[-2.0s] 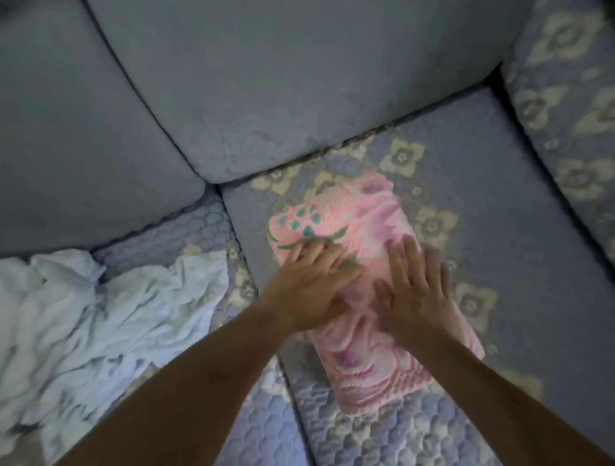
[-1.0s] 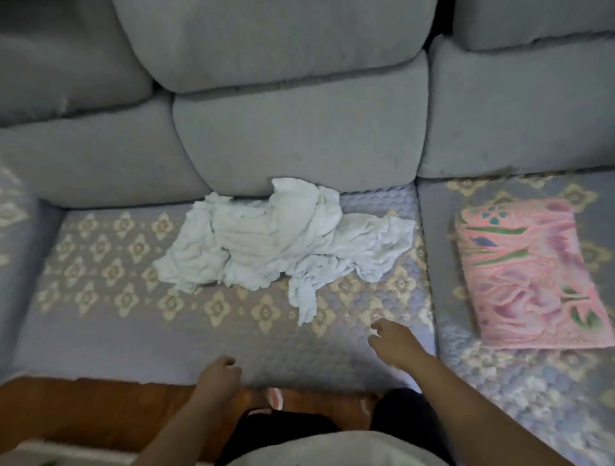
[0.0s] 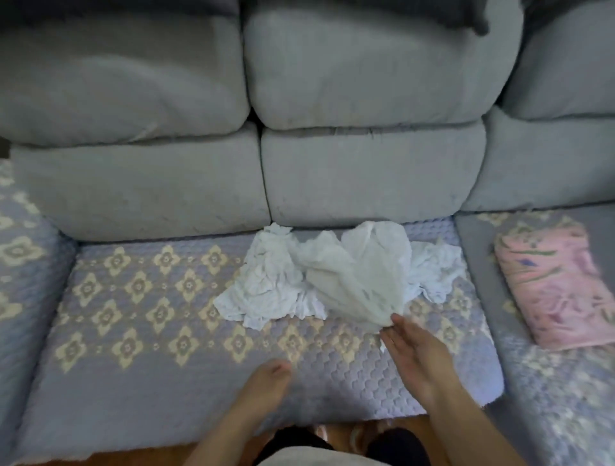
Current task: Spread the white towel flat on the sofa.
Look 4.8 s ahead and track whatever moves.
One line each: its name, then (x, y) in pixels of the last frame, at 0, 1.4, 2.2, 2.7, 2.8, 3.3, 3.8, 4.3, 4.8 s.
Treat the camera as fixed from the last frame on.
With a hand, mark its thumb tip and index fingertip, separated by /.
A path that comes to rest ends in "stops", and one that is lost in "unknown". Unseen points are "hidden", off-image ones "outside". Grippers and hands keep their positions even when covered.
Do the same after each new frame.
white floral towel: (360, 274) (464, 250) (497, 316) (498, 312) (480, 286) hidden hidden (507, 256) (450, 314)
left hand: (286, 370)/(287, 386) outside/(562, 208) outside unknown
right hand: (397, 323)/(385, 319) outside outside outside/(590, 166) outside unknown

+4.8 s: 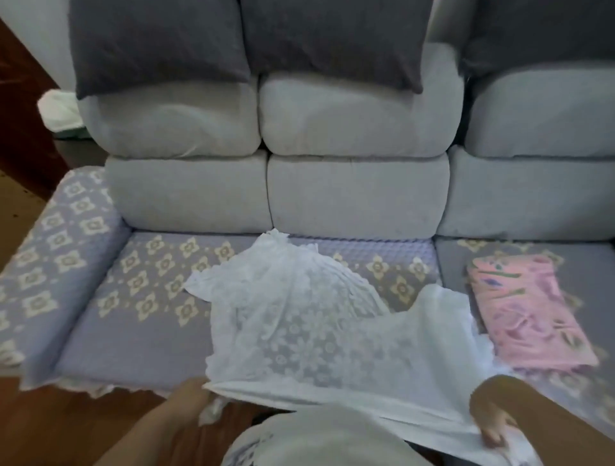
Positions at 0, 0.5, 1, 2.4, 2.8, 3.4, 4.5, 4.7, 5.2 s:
white floral towel: (340, 260) (337, 300) (318, 290) (312, 280) (330, 266) (254, 280) (203, 336) (195, 337) (262, 294)

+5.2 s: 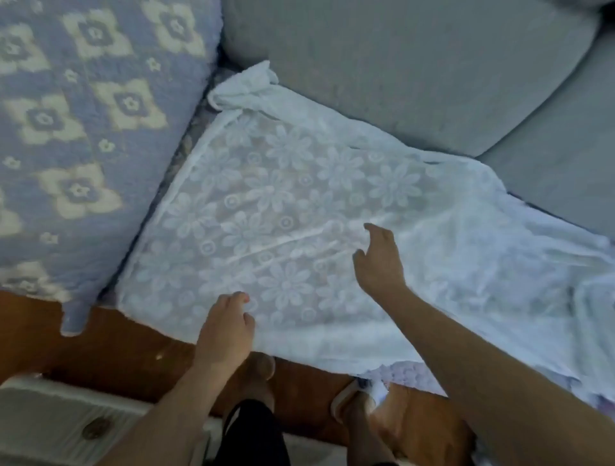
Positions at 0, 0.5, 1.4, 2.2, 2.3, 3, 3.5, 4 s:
white floral towel: (394, 245) (394, 245) (503, 295) (557, 314) (547, 302) (597, 333) (574, 329) (596, 340)
left hand: (245, 310)/(247, 296) (422, 387)/(424, 396) outside outside outside outside outside outside
right hand: (362, 251)/(367, 225) outside/(579, 462) outside outside outside outside outside outside

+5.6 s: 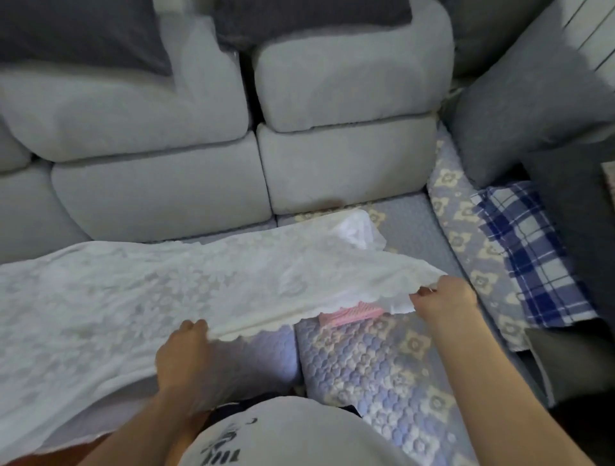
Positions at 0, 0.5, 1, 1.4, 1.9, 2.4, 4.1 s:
white floral towel: (183, 298) (199, 323) (184, 327) (156, 328) (113, 337) outside outside
left hand: (200, 354)/(200, 347) (203, 430)/(188, 433) (208, 423)/(216, 419) (300, 343)/(291, 329) (206, 346)/(212, 355) (75, 424)/(88, 398) outside

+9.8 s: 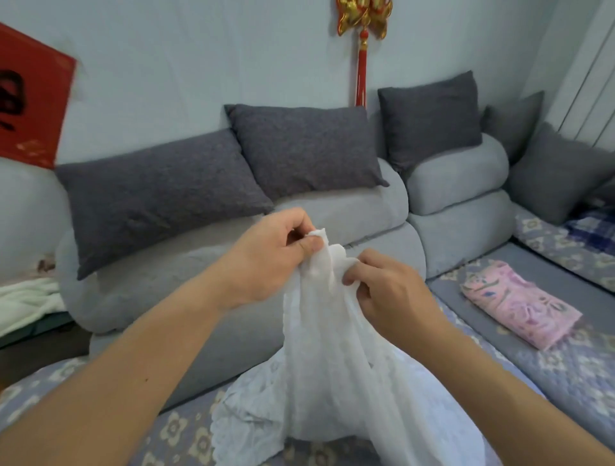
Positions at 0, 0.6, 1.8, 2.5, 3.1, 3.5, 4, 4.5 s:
white floral towel: (351, 375) (314, 342) (300, 341) (299, 378) (326, 346) (312, 328) (291, 340) (279, 358)
left hand: (319, 238)/(310, 250) (325, 169)/(311, 188) (195, 250)/(219, 239) (282, 327)/(284, 309) (295, 223)/(284, 224) (238, 175)/(222, 176) (118, 202)/(123, 190) (148, 209)/(163, 199)
right hand: (366, 283)/(350, 282) (332, 266)/(345, 272) (342, 250)/(336, 252) (330, 267)/(322, 267) (370, 259)/(372, 269) (383, 273)/(382, 279) (355, 291)/(344, 293) (360, 335)/(324, 314)

